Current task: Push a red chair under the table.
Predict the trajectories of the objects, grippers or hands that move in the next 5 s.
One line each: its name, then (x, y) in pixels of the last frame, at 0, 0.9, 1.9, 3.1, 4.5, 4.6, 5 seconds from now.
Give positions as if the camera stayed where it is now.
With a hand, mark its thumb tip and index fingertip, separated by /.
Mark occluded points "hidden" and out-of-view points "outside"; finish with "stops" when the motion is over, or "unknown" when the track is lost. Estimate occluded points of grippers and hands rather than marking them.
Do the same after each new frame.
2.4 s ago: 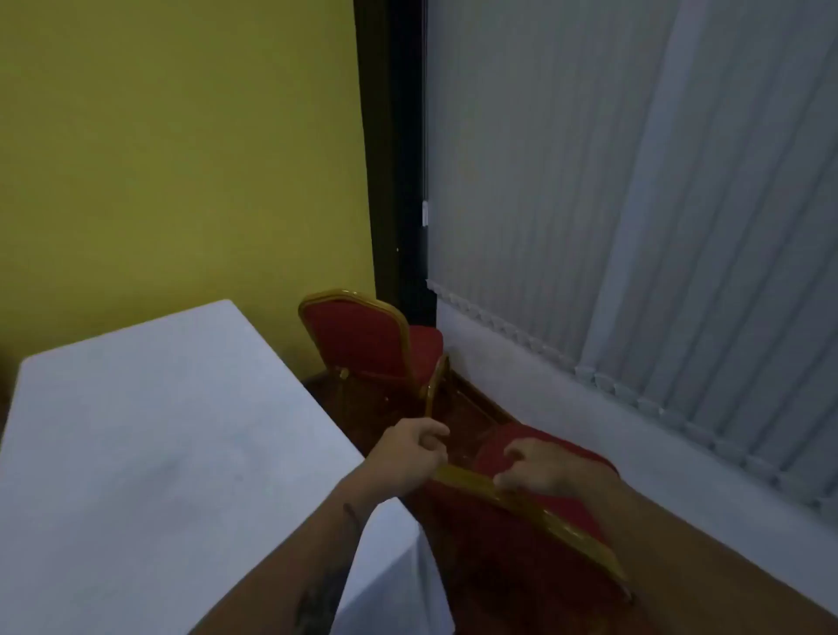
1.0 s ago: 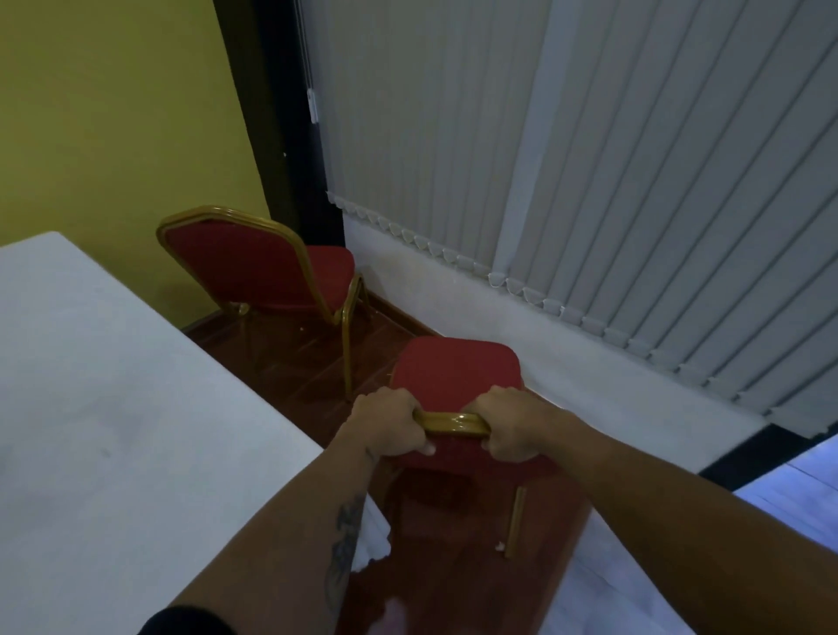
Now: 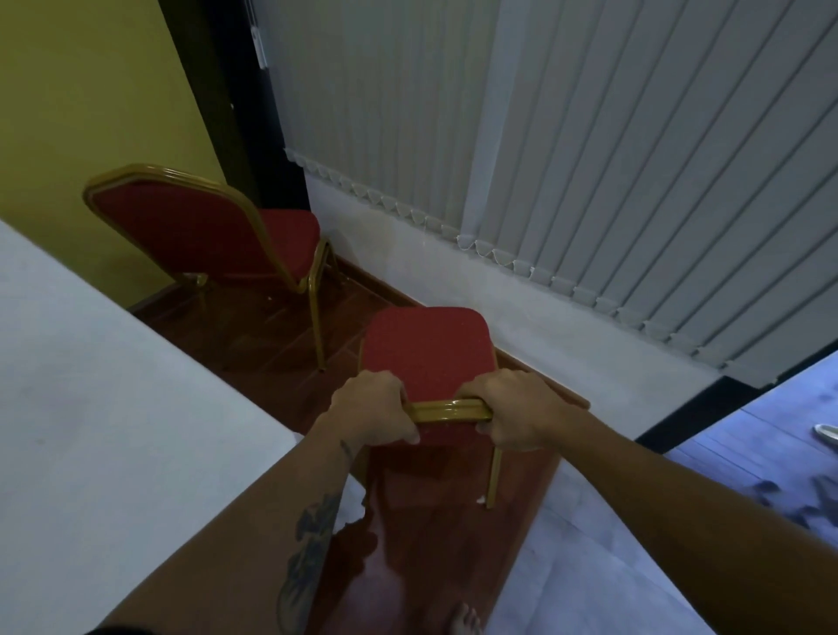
red chair with gold frame: (429, 393) (438, 395) (399, 357) (360, 346) (414, 373) (410, 375) (377, 376)
left hand: (424, 439)/(408, 410) (402, 437)/(403, 433) (426, 392)/(423, 384) (412, 358)/(408, 364) (552, 342)/(538, 346) (551, 340)/(535, 343) (518, 313)/(498, 321)
right hand: (476, 427)/(455, 406) (535, 401)/(542, 397) (493, 304)/(493, 304) (445, 274)/(442, 286) (525, 254)/(527, 252) (519, 252)/(520, 249) (470, 228)/(469, 233)

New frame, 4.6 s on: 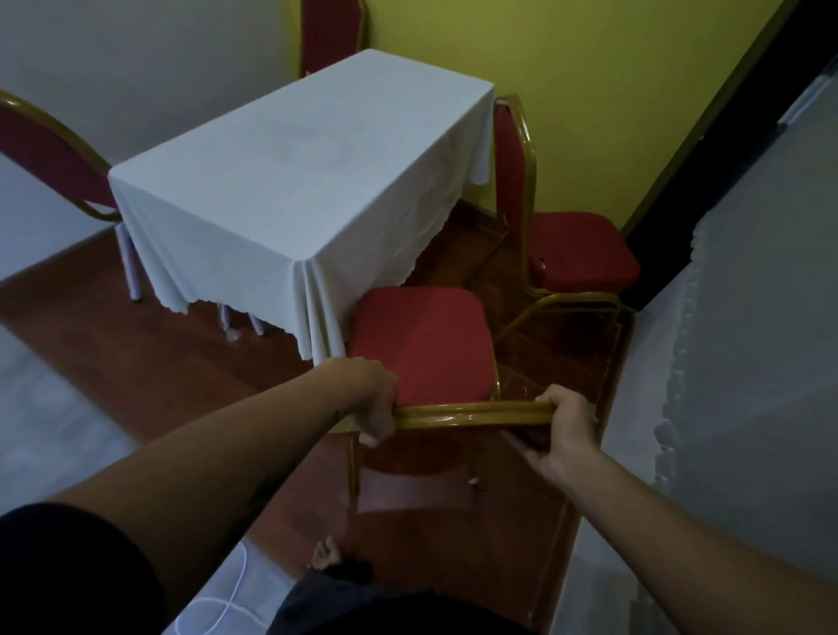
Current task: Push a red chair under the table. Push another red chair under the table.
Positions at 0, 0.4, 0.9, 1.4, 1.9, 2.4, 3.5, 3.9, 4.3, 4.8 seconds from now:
red chair with gold frame: (429, 386) (428, 360) (429, 330) (433, 319) (439, 301) (434, 294) (428, 285) (461, 294) stops
red chair with gold frame: (550, 246) (550, 246) (550, 246) (550, 246) (550, 246) (550, 246) (550, 246) (550, 246) (550, 246) (530, 244)
left hand: (371, 436)/(372, 422) (424, 406)/(420, 393) (461, 352)/(455, 349) (498, 320)/(483, 318) (511, 293)/(503, 290) (505, 280)/(494, 279) (494, 265)/(475, 269) (495, 147)/(498, 151) (512, 117)/(531, 96) (510, 128)/(519, 119)
right hand: (532, 403)/(537, 403) (549, 329)/(552, 340) (538, 288)/(550, 289) (554, 259)/(557, 257) (553, 226)/(552, 232) (541, 217)/(541, 224) (526, 187)/(532, 208) (554, 153)/(576, 158) (537, 148)/(546, 144) (514, 159)/(525, 145)

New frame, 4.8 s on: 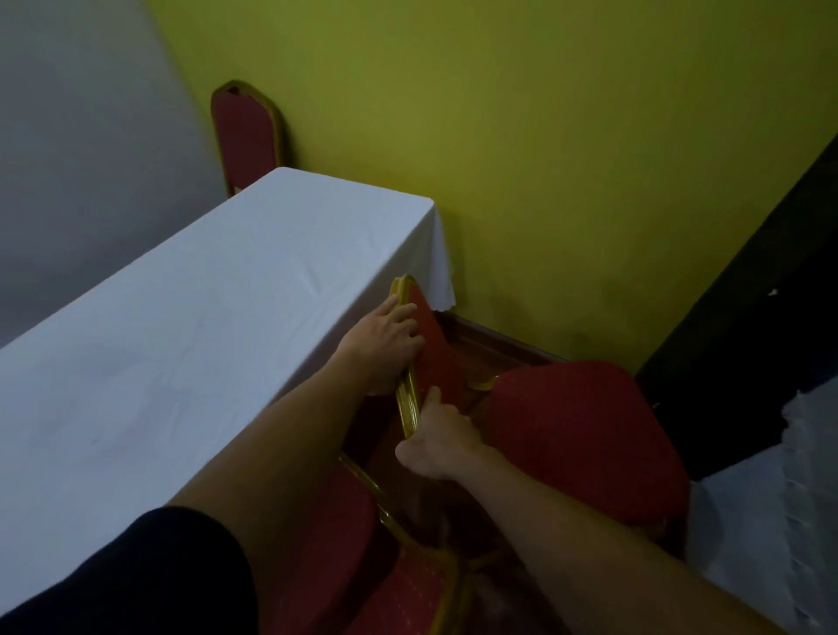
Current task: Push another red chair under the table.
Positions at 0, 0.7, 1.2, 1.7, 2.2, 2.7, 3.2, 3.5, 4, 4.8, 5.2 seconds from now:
red chair with gold frame: (511, 419) (483, 397) (477, 385) (496, 392) (495, 398) (495, 408) (503, 417) (477, 405) (448, 394) (426, 359) (429, 370)
left hand: (398, 371)/(419, 339) (389, 393)/(387, 372) (431, 409)/(430, 394) (410, 414)/(410, 400) (444, 457)/(437, 431) (471, 505)/(471, 489) (532, 526)/(531, 514) (539, 506)/(533, 491) (540, 456)/(529, 438) (486, 394)/(477, 386) (466, 426)/(457, 409)
right hand: (404, 445)/(438, 381) (421, 462)/(424, 418) (519, 463)/(476, 430) (568, 479)/(554, 472) (527, 418)/(547, 430) (559, 465)/(607, 462) (623, 451)/(651, 454) (602, 416)/(624, 399) (564, 365)/(572, 351) (505, 313)/(519, 302) (490, 320)/(498, 332)

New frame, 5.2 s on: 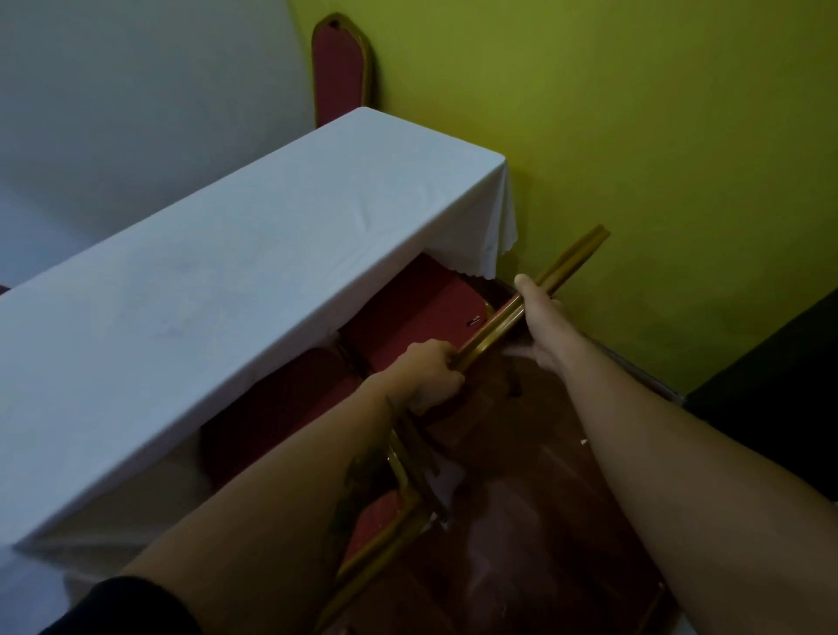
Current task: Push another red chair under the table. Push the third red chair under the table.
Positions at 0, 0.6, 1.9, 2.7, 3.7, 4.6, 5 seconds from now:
red chair with gold frame: (301, 419) (301, 419) (260, 486) (162, 462) stops
red chair with gold frame: (458, 327) (420, 314) stops
left hand: (460, 373)/(459, 358) (342, 544)/(363, 519) outside/(226, 581) outside outside outside outside
right hand: (511, 277)/(524, 295) (413, 496)/(415, 491) (300, 505)/(344, 476) outside outside outside outside

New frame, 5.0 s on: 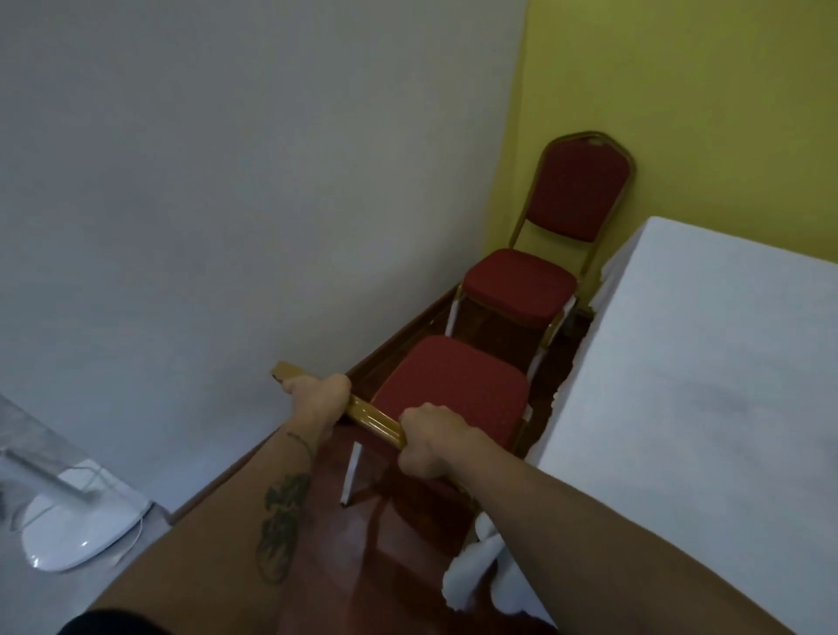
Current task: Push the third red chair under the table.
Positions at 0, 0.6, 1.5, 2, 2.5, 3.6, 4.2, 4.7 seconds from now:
red chair with gold frame: (419, 406) (400, 371) (385, 335) (375, 324) (402, 315) (464, 306) (471, 268) hidden
left hand: (343, 388)/(291, 390) (326, 314)/(313, 314) (330, 263)/(328, 262) (344, 247)/(350, 247) (388, 241)/(390, 240) (478, 227)/(474, 235) (444, 165)/(451, 169) (465, 130)/(473, 131)
right hand: (407, 455)/(407, 442) (327, 381)/(341, 375) (304, 325)/(342, 301) (303, 298)/(347, 286) (343, 290)/(385, 283) (423, 279)/(467, 282) (468, 206)/(495, 200) (503, 164)/(525, 160)

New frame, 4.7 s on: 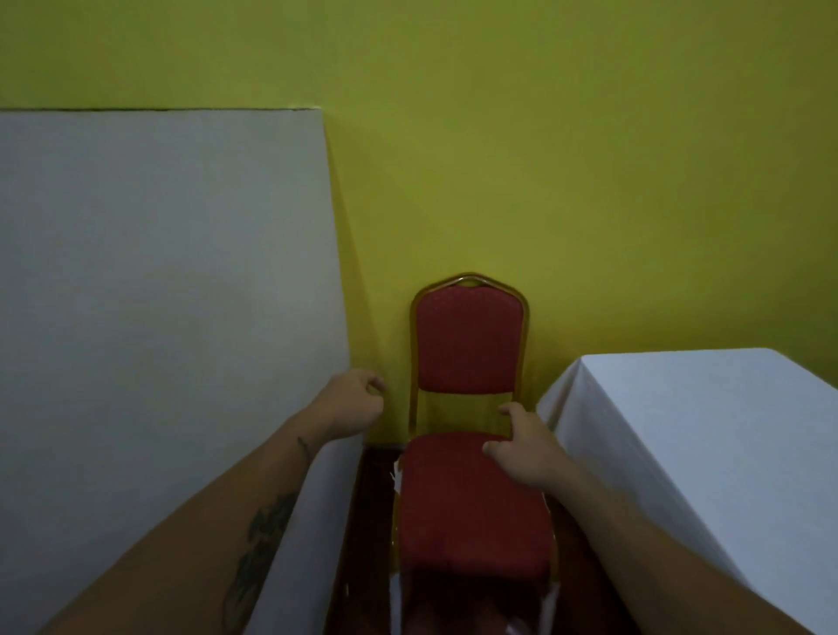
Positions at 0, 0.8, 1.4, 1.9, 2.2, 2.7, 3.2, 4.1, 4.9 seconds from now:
red chair with gold frame: (469, 439) (469, 439) (469, 417) (476, 430) (483, 438) (482, 451) (467, 471) (510, 491) (543, 501)
left hand: (375, 403)/(388, 394) (423, 301)/(423, 282) (423, 314)/(418, 303) (407, 319)/(408, 309) (400, 333)/(400, 321) (408, 366)/(399, 351) (386, 326)/(390, 327) (448, 372)/(443, 378) (485, 400)/(484, 413)
right hand: (483, 445)/(497, 407) (448, 288)/(463, 287) (436, 278)/(462, 293) (414, 287)/(449, 291) (411, 296)/(443, 298) (409, 315)/(444, 310) (397, 347)/(443, 334) (418, 434)/(455, 391) (468, 484)/(479, 470)

